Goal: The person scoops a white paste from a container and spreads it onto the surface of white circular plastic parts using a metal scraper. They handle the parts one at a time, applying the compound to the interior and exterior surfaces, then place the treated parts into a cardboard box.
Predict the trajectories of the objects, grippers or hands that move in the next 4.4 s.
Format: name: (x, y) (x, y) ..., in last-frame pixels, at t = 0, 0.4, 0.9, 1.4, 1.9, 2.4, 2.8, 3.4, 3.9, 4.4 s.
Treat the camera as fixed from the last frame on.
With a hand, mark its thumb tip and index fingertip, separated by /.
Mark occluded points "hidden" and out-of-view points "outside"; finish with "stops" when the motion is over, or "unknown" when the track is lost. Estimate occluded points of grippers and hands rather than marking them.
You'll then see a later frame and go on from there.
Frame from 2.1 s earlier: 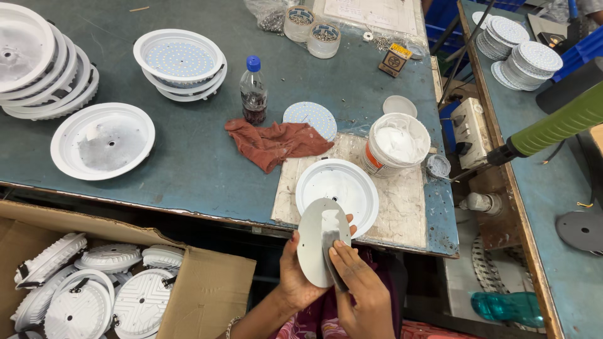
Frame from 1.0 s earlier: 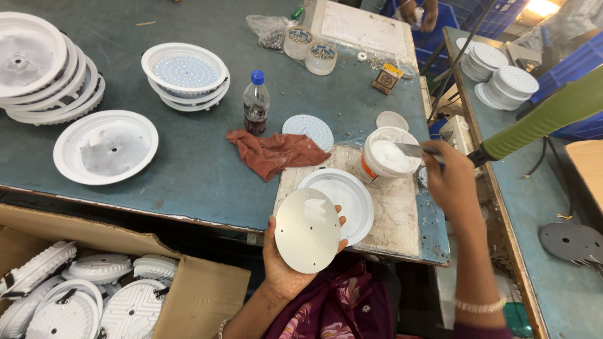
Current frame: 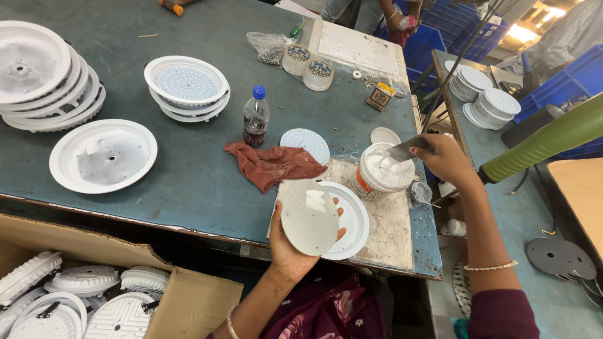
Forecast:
round LED circuit board: (309, 218) (332, 212) (337, 212) (331, 219) (332, 224) (344, 226) (345, 231) (346, 232) (346, 232) (350, 231)
metal scraper: (407, 149) (419, 145) (405, 168) (344, 215) (372, 216) (370, 222) (377, 223) (363, 245) (362, 229) (372, 243)
left hand: (275, 203)/(318, 190) (299, 195)/(339, 188) (305, 197)/(343, 189) (301, 206)/(339, 197) (313, 220)/(336, 203) (340, 243)/(348, 200) (341, 236)/(349, 200) (339, 220)/(350, 207) (337, 208)/(354, 218) (333, 203)/(361, 212)
right hand: (415, 151)/(413, 145) (425, 148)/(423, 140) (413, 172)/(408, 162) (347, 233)/(351, 213) (375, 220)/(374, 212) (362, 223)/(364, 218) (369, 227)/(370, 218) (356, 245)/(359, 231) (364, 234)/(360, 219) (372, 246)/(366, 231)

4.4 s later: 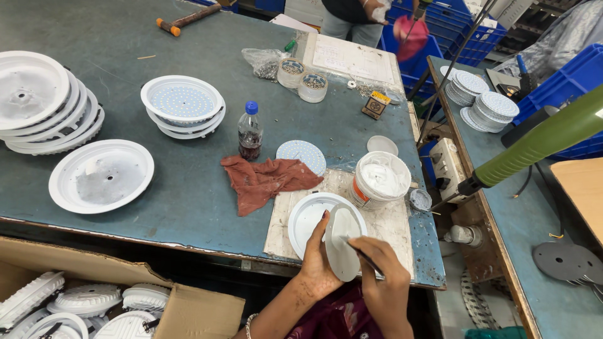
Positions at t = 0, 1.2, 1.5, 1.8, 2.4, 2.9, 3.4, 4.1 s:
round LED circuit board: (342, 242) (332, 232) (336, 234) (335, 234) (336, 237) (337, 240) (339, 241) (343, 245)
metal scraper: (363, 254) (340, 263) (370, 246) (360, 255) (360, 226) (370, 232) (358, 253) (358, 292)
left hand: (323, 214)/(353, 222) (312, 223)/(335, 213) (312, 224)/(343, 215) (317, 230)/(329, 206) (313, 232)/(337, 217) (315, 232)/(338, 219) (321, 228)/(345, 223) (316, 217)/(353, 222)
right hand: (363, 257)/(356, 242) (350, 279)/(344, 257) (366, 247)/(364, 233) (354, 257)/(355, 246) (356, 229)/(357, 216) (364, 233)/(366, 225) (352, 257)/(350, 240) (360, 291)/(347, 271)

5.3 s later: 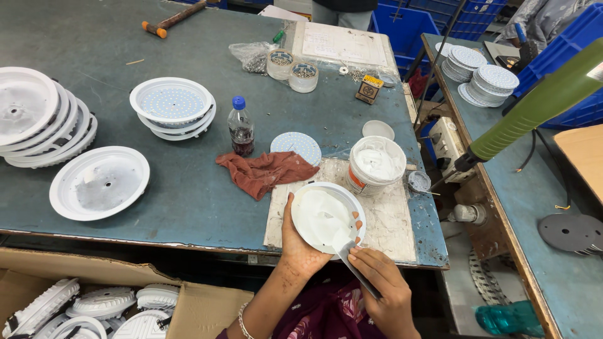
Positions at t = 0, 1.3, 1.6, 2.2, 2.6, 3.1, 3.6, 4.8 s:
round LED circuit board: (326, 219) (322, 218) (322, 218) (318, 223) (224, 193) (162, 89) (168, 95) (169, 100)
metal scraper: (357, 269) (454, 241) (442, 246) (444, 240) (448, 239) (441, 237) (445, 237) (376, 204)
white round lamp housing: (329, 213) (329, 213) (329, 213) (314, 223) (213, 194) (158, 87) (164, 95) (168, 102)
left hand: (288, 195)/(338, 190) (285, 189)/(273, 163) (274, 195)/(262, 179) (289, 231)/(286, 209) (195, 219)/(190, 199) (146, 97)/(129, 89) (162, 103)/(139, 101) outside
right hand: (360, 274)/(352, 256) (455, 248)/(453, 243) (444, 252)/(444, 246) (444, 248)/(441, 244) (448, 243)/(445, 246) (446, 241)/(440, 241) (450, 236)/(440, 238) (383, 203)/(376, 201)

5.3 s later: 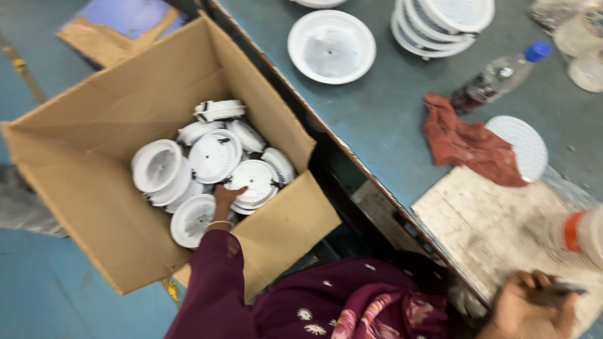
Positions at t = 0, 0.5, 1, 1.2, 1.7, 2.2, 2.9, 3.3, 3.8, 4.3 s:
metal scraper: (558, 293) (565, 294) (559, 294) (556, 297) (570, 309) (582, 318) (574, 309) (556, 304) (581, 307) (597, 334)
white round lamp housing: (253, 182) (252, 186) (220, 185) (247, 181) (497, 254) (486, 251) (491, 251) (486, 252) (497, 249) (507, 251)
left hand: (256, 181)/(221, 182) (244, 184)/(229, 187) (217, 189)/(214, 177) (235, 185)/(235, 168) (455, 269)/(472, 274) (460, 201)/(469, 176) (469, 195)/(475, 172) (465, 199)/(473, 177) (465, 224)/(484, 197) (462, 286)/(477, 208)
right hand: (570, 300)/(562, 288) (578, 305)/(573, 296) (568, 305)/(572, 292) (567, 306)/(570, 293) (584, 322)/(577, 307) (593, 330)/(585, 318) (595, 326)/(591, 313) (560, 298)/(576, 296) (593, 309)/(596, 298) outside

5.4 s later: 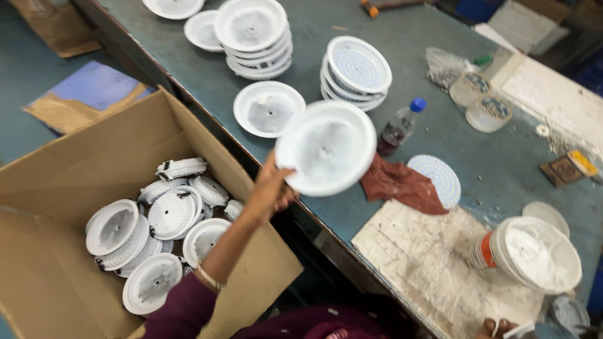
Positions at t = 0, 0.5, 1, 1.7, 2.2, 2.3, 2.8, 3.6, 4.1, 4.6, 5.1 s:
metal scraper: hidden hidden hidden outside outside outside outside outside outside (496, 326) (491, 325)
white round lamp housing: (326, 148) (264, 108) (335, 79) stops
white round lamp housing: (207, 242) (207, 242) (207, 242) (243, 194) (366, 248) (417, 272) (469, 291) (475, 293) (474, 294) (459, 295) (459, 295)
reddish cloth rag: (400, 184) (400, 184) (400, 184) (400, 184) (400, 184) (400, 184) (400, 184) (400, 184) (400, 184) (452, 183) (452, 173)
left hand: (292, 171)/(291, 152) (248, 107)/(251, 104) (231, 151)/(231, 152) (235, 185)/(226, 188) (352, 205)/(351, 197) (413, 232)/(411, 223) (466, 237)/(481, 251) (468, 225)/(485, 251) (470, 241)/(481, 251) (457, 208)/(469, 178) (455, 177)/(451, 167)

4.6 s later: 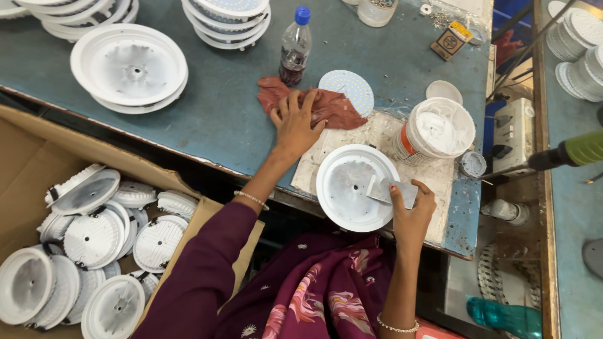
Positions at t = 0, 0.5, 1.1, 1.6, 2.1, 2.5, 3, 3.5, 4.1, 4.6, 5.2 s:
reddish cloth rag: (311, 105) (305, 98) (242, 123) (313, 245) (361, 272) (361, 271) (359, 272) (361, 277) (360, 278) (358, 277) (285, 205)
left hand: (323, 122)/(316, 92) (308, 98)/(299, 91) (231, 122)/(246, 107) (303, 240)/(319, 230) (365, 264)/(377, 245) (367, 268)/(372, 248) (367, 268)/(365, 254) (366, 276)/(358, 262) (367, 275)/(350, 262) (364, 281)/(352, 265) (275, 193)/(288, 179)
right hand: (391, 188)/(411, 182) (395, 189)/(419, 188) (496, 233)/(487, 216) (468, 265)/(438, 224) (449, 278)/(429, 224) (436, 281)/(419, 224) (431, 285)/(411, 229) (443, 275)/(408, 228) (439, 264)/(403, 225) (425, 257)/(396, 238) (288, 251)/(274, 231)

